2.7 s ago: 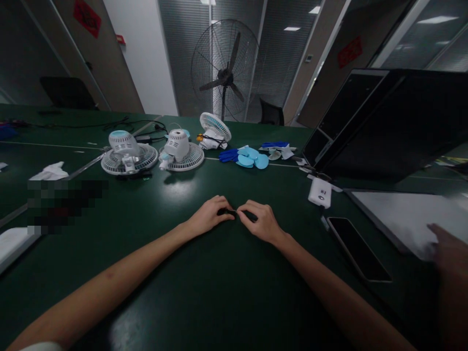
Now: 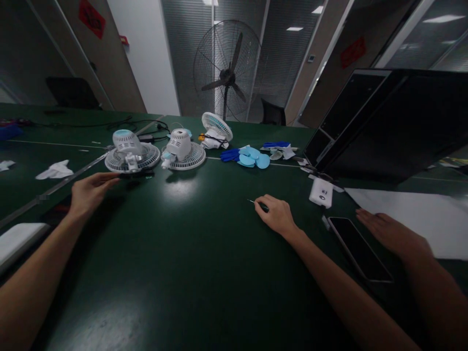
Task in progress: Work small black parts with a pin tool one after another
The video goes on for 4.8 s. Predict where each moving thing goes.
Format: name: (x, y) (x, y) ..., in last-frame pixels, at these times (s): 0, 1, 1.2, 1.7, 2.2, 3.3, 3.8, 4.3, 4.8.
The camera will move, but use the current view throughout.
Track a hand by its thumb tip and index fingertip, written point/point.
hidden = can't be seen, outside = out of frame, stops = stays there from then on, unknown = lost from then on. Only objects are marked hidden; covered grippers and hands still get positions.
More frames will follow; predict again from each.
left hand: (120, 182)/(117, 176) (126, 181)/(124, 175) (128, 183)/(125, 176) (132, 185)/(127, 182) (131, 185)/(126, 183) (129, 183)/(124, 184) (130, 184)/(126, 184) (130, 182)/(128, 181) (127, 182)/(126, 178)

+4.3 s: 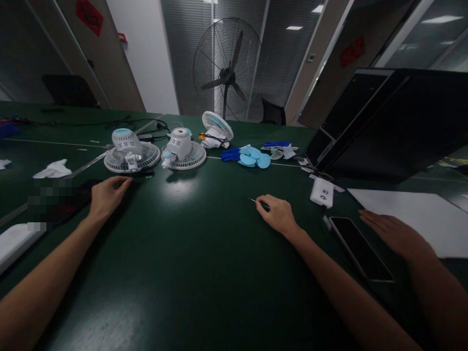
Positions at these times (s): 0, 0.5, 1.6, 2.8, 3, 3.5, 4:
left hand: (131, 182)/(129, 180) (127, 181)/(127, 178) (133, 185)/(129, 182) (142, 186)/(135, 183) (141, 187)/(137, 181) stops

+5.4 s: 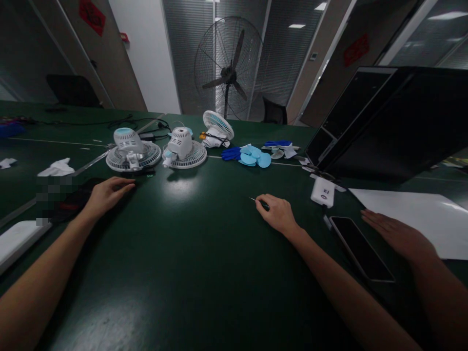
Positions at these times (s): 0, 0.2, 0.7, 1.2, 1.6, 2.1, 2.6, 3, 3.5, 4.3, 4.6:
black-handled pin tool: (262, 204) (262, 204) (262, 204) (258, 208) (255, 211) stops
small black part: hidden hidden (128, 183) (198, 197) (228, 205) (228, 205) (228, 205) (228, 205) (228, 205) (216, 203) (135, 185)
tiny green circuit board: hidden hidden hidden hidden (233, 205) (233, 206) (233, 206) (233, 207) (234, 207) (236, 228) (236, 228)
left hand: (134, 188)/(133, 183) (130, 188)/(129, 180) (129, 188)/(127, 183) (202, 200)/(204, 195) (234, 211)/(237, 206) (235, 211)/(238, 208) (235, 211)/(237, 208) (236, 212)/(237, 209) (236, 212)/(237, 209) (218, 206)/(221, 203) (144, 187)/(142, 184)
right hand: (257, 203)/(256, 202) (257, 203)/(256, 202) (258, 203)/(256, 202) (254, 208)/(252, 206) (250, 212)/(249, 211) (246, 213)/(245, 213) stops

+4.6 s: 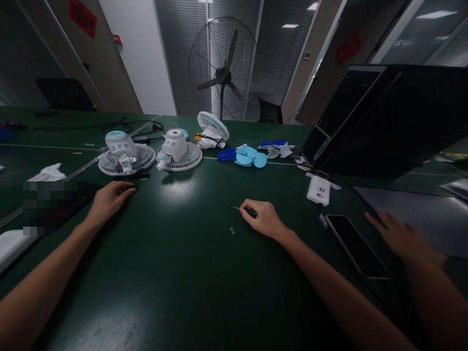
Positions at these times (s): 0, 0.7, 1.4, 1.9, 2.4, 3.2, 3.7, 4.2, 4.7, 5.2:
small black part: (129, 189) (120, 185) (120, 185) (120, 185) (120, 185) hidden hidden hidden hidden hidden
left hand: (138, 191)/(136, 188) (239, 248)/(253, 238) (183, 202)/(189, 203) (96, 182)/(98, 179) (111, 187)/(107, 183) (119, 189)/(117, 185) (123, 190)/(121, 183) (125, 190)/(122, 186) (128, 192)/(124, 189) (128, 189)/(125, 185)

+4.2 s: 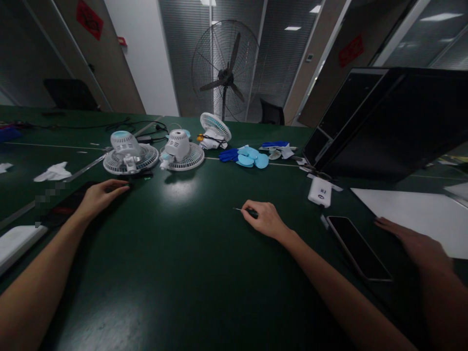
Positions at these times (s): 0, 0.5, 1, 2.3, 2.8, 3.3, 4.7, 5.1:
black-handled pin tool: (249, 212) (249, 212) (249, 212) (250, 215) (250, 215) (249, 214) (258, 205) (256, 205)
small black part: hidden hidden (129, 183) (225, 212) (224, 213) (225, 213) (218, 213) (143, 192)
left hand: (129, 189)/(126, 185) (132, 190)/(127, 188) (132, 188)/(129, 184) (230, 218)/(234, 211) (231, 217)/(232, 215) (231, 218)/(232, 216) (215, 216)/(220, 212) (141, 197)/(143, 190)
right hand: (244, 213)/(243, 213) (244, 213)/(243, 213) (244, 213)/(243, 213) (245, 215)/(243, 216) (244, 216)/(242, 217) (242, 216)/(239, 216) (252, 205)/(249, 206) (251, 206)/(248, 207)

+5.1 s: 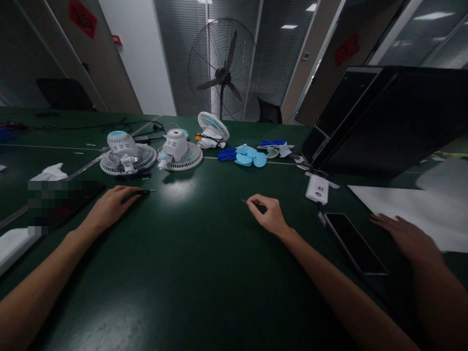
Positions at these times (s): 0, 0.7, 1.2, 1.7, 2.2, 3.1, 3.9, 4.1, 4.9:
black-handled pin tool: (255, 204) (254, 204) (254, 204) (253, 204) (253, 205) (252, 205) (253, 206) (251, 210) (250, 240)
small black part: hidden hidden hidden hidden hidden (124, 187) (127, 188) (148, 198) (222, 236)
left hand: (139, 198)/(142, 191) (140, 194)/(149, 189) (134, 192)/(136, 187) (126, 190)/(127, 186) (118, 189)/(119, 183) (122, 191)/(121, 185) (126, 191)/(122, 189) (149, 199)/(148, 197) (229, 243)/(231, 237)
right hand: (250, 204)/(247, 205) (248, 204)/(246, 206) (248, 205)/(247, 207) (248, 206)/(245, 207) (247, 206)/(245, 208) (247, 207)/(245, 208) (247, 207)/(245, 209) (245, 210)/(243, 211) (244, 241)/(242, 243)

